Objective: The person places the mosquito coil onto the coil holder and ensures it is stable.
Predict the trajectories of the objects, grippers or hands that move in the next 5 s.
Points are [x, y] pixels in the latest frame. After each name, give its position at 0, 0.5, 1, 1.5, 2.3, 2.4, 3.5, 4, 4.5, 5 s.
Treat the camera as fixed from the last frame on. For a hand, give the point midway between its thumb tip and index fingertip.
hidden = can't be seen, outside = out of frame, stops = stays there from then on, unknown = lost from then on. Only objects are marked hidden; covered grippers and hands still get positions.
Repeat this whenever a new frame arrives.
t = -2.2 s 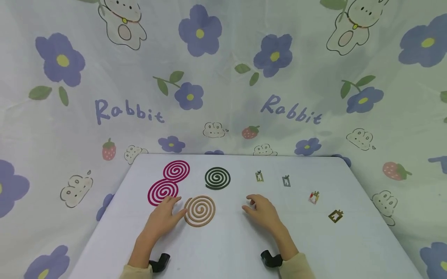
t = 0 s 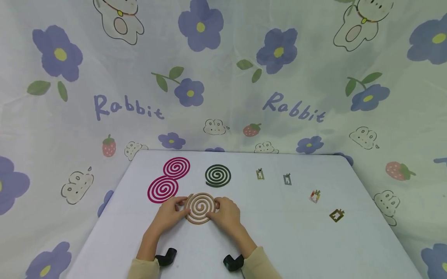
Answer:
tan mosquito coil: [200, 208] [201, 207] [207, 198] [214, 193] [227, 186] [229, 185] [237, 182] [241, 181] [247, 172] [254, 157]
left hand: [183, 207] [184, 206] [190, 197] [198, 189] [210, 183] [211, 183] [223, 179] [226, 174] [234, 166] [242, 151]
right hand: [205, 210] [206, 208] [212, 196] [219, 190] [232, 184] [233, 184] [242, 182] [245, 180] [251, 172] [258, 158]

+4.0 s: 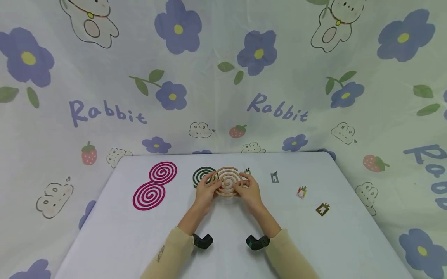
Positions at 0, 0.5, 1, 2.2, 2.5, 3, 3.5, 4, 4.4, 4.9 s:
tan mosquito coil: [228, 182] [235, 173] [241, 157] [248, 158] [249, 161] [248, 164] stops
left hand: [214, 177] [222, 168] [229, 153] [239, 155] [240, 157] [241, 162] stops
right hand: [232, 181] [238, 173] [244, 158] [248, 159] [249, 161] [248, 165] stops

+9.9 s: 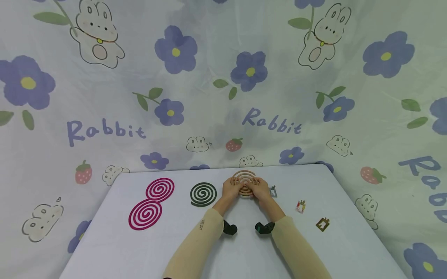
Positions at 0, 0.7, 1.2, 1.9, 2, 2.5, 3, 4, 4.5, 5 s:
left hand: [237, 182] [237, 182] [234, 180] [232, 183] [231, 183] [230, 190] [227, 200] [212, 216] [195, 210] [187, 203]
right hand: [245, 182] [245, 182] [246, 182] [249, 184] [249, 185] [252, 189] [251, 198] [228, 210] [215, 213] [210, 204]

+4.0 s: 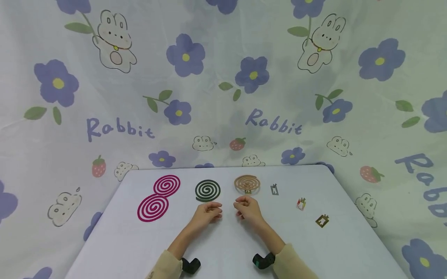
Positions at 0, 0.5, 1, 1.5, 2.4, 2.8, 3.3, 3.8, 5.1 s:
dark green mosquito coil: [207, 190] [207, 190] [207, 190] [207, 190] [208, 190] [208, 190] [208, 189] [210, 187] [219, 189]
left hand: [216, 211] [200, 205] [192, 198] [190, 193] [192, 190] [193, 191] [194, 187] [195, 183] [204, 187]
right hand: [231, 205] [219, 208] [215, 200] [215, 194] [211, 193] [212, 193] [212, 191] [213, 187] [218, 188]

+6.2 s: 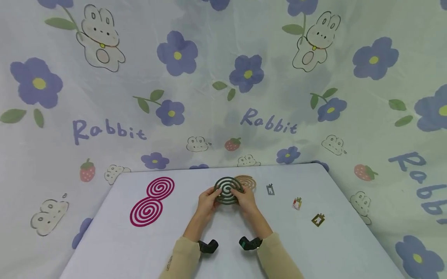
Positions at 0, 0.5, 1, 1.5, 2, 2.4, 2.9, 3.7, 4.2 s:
dark green mosquito coil: [228, 190] [237, 190] [244, 189] [253, 188] [259, 185] [263, 181] [264, 168] [269, 172] [270, 176]
left hand: [216, 189] [226, 190] [234, 189] [242, 188] [250, 186] [254, 182] [255, 167] [260, 170] [260, 175]
right hand: [227, 190] [237, 189] [246, 187] [254, 187] [261, 184] [264, 179] [266, 166] [270, 170] [271, 173]

